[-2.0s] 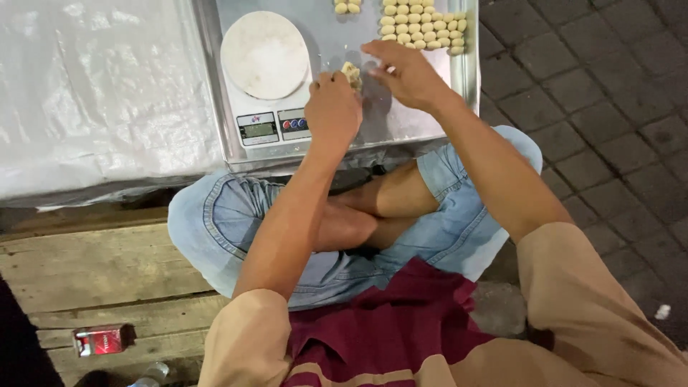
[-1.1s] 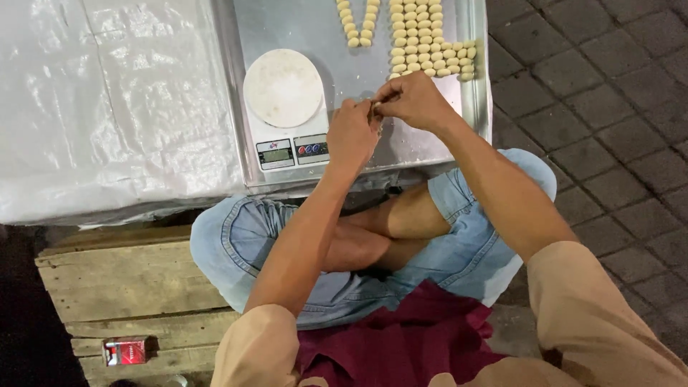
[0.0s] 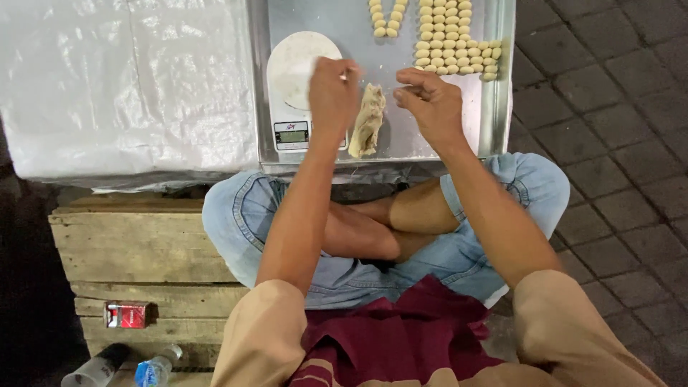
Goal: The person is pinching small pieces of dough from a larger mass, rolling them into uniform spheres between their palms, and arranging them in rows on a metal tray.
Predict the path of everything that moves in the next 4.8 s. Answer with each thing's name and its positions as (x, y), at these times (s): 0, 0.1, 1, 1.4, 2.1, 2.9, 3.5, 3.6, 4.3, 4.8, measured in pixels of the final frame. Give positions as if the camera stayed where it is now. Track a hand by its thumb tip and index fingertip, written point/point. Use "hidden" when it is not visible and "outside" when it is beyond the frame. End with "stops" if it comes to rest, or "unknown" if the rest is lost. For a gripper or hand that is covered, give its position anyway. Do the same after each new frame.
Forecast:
small dough piece: (344, 75) (318, 67) (388, 104) (401, 101) (394, 90) (400, 94) (380, 93) (374, 88) hidden hidden
left hand: (351, 73)/(356, 70) (320, 70)/(322, 67) (386, 99)/(387, 101) (405, 110)/(401, 89) (388, 91)/(390, 83) (400, 91)/(400, 88) (375, 80)/(386, 85) (381, 80)/(388, 86) (415, 115)/(422, 101) (391, 89)/(414, 82)
right hand: (397, 93)/(398, 79) (403, 98)/(403, 88) (392, 104)/(393, 94) (405, 97)/(406, 103) (396, 95)/(393, 93) (402, 91)/(400, 104) (400, 88)/(396, 94) (400, 88)/(395, 95) (419, 83)/(410, 55) (385, 150)/(405, 72)

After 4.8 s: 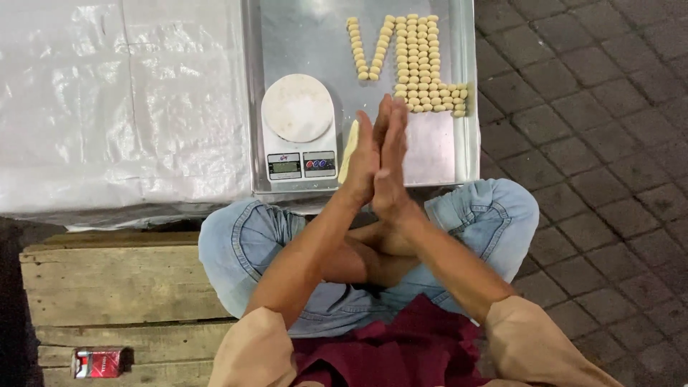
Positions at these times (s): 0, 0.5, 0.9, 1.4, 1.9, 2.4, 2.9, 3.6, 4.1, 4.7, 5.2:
large dough log: (349, 151) (349, 151) (349, 151) (349, 151) (349, 151) (349, 151) (349, 151) (349, 151) (368, 137) (420, 164) (424, 159)
small dough piece: hidden hidden hidden hidden hidden (367, 151) (461, 103) (450, 112) stops
left hand: (385, 123)/(401, 118) (364, 129)/(391, 109) (359, 180)/(373, 122) (362, 140)/(393, 132) (368, 135)/(402, 135) (342, 116)/(386, 106) (345, 112)/(368, 108) (359, 112)/(361, 108) (367, 138)/(351, 120) (381, 161)/(374, 140) (390, 160)/(383, 140)
right hand: (383, 175)/(397, 109) (417, 143)/(431, 67) (367, 174)/(388, 103) (380, 167)/(402, 94) (379, 132)/(411, 87) (376, 147)/(382, 132) (456, 103)/(459, 96) (454, 113)/(453, 107) (426, 122)/(431, 118) (394, 141)/(393, 138) (383, 147)/(385, 144)

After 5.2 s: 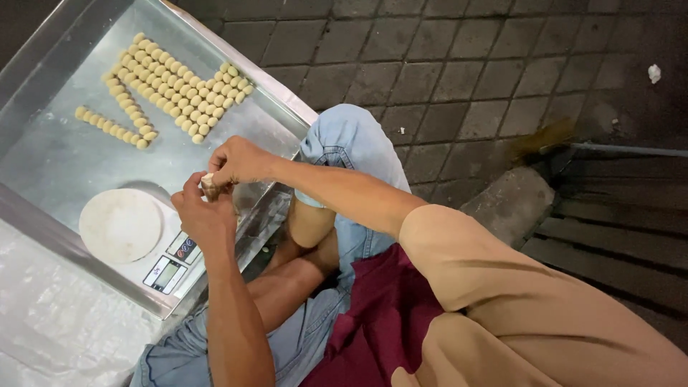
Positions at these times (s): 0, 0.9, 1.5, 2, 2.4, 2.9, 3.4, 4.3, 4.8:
large dough log: (213, 191) (185, 203) (107, 271) stops
small dough piece: (208, 180) (197, 177) (119, 222) (181, 200) (179, 184) (184, 179) (185, 177) (188, 186) (182, 200)
left hand: (228, 188)/(204, 180) (204, 182)/(182, 176) (122, 228)/(118, 218) (186, 201)/(180, 194) (178, 193)/(168, 187) (179, 188)/(178, 178) (178, 189)/(167, 177) (173, 190)/(184, 190) (170, 189)/(179, 190)
right hand: (213, 183)/(213, 178) (207, 176)/(202, 169) (175, 187)/(177, 186) (179, 198)/(175, 188) (189, 179)/(185, 172) (191, 178)/(185, 169) (195, 170)/(195, 164) (189, 184)/(184, 176) (179, 202)/(163, 188)

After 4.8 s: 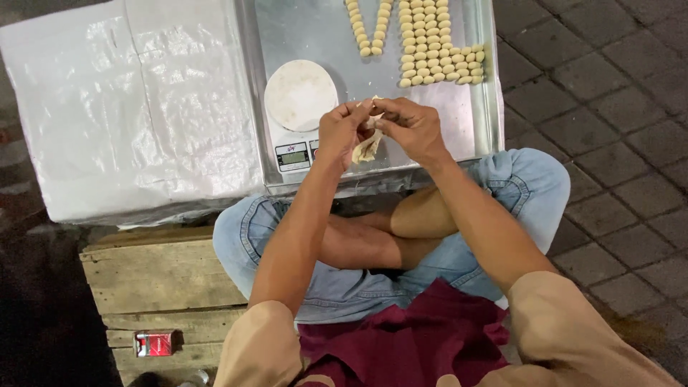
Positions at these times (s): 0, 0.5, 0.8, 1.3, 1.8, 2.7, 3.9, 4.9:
large dough log: (368, 142) (368, 142) (368, 142) (368, 142) (368, 142) (368, 142) (368, 142) (381, 111)
small dough piece: (373, 119) (384, 108) (379, 100) hidden hidden hidden (453, 75) (449, 82)
left hand: (371, 104)/(371, 109) (379, 99)/(381, 104) (367, 100)/(376, 94) (387, 119)/(393, 102) (358, 102)/(409, 101) (326, 109)/(365, 73) (357, 90)/(354, 78) (384, 119)/(373, 101)
right hand: (376, 119)/(377, 100) (391, 101)/(388, 96) (392, 99)/(387, 94) (411, 89)/(401, 68) (362, 120)/(395, 59) (354, 134)/(364, 59) (448, 76)/(451, 67) (396, 108)/(398, 94)

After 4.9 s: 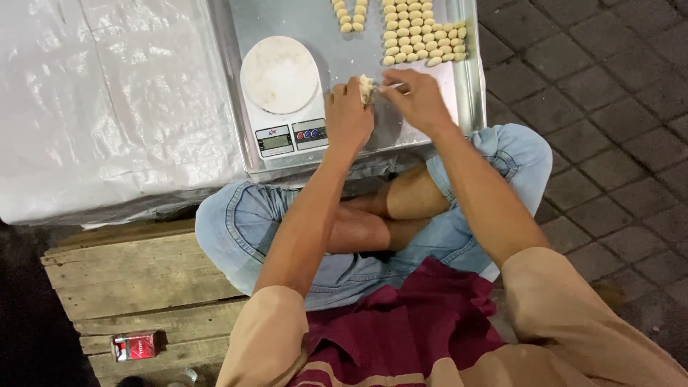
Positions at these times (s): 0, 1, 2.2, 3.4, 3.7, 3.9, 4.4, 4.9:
large dough log: (367, 92) (374, 102) (353, 119) stops
small dough piece: hidden (382, 83) (336, 94) (376, 180) (371, 172) stops
left hand: (369, 101)/(358, 83) (373, 100)/(369, 89) (338, 92)/(340, 90) (380, 173)/(379, 170) (370, 164)/(365, 157) (373, 171)/(371, 161) (372, 166)/(372, 164) (369, 166)/(370, 157)
right hand: (382, 88)/(384, 74) (382, 81)/(387, 80) (373, 113)/(375, 99) (381, 186)/(384, 177) (375, 185)/(374, 181) (375, 184)/(380, 174) (376, 180)/(381, 172) (371, 186)/(371, 173)

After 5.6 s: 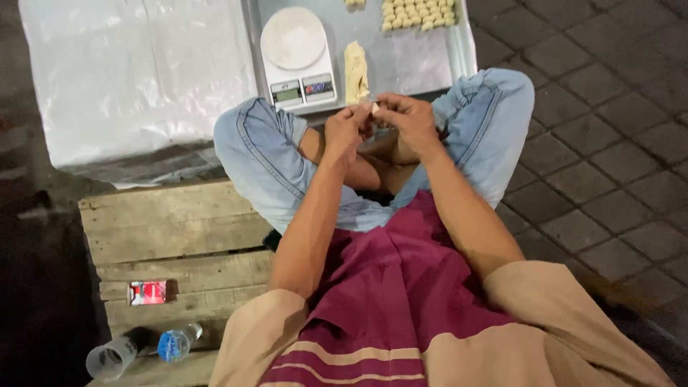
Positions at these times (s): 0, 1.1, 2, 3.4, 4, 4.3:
left hand: (371, 108)/(370, 113) (370, 109)/(365, 119) (369, 103)/(375, 107) (358, 112)/(387, 123) (355, 88)/(388, 88) (361, 89)/(390, 90)
right hand: (374, 114)/(381, 103) (374, 112)/(374, 108) (376, 109)/(378, 96) (367, 126)/(387, 70) (368, 103)/(380, 40) (404, 64)/(404, 27)

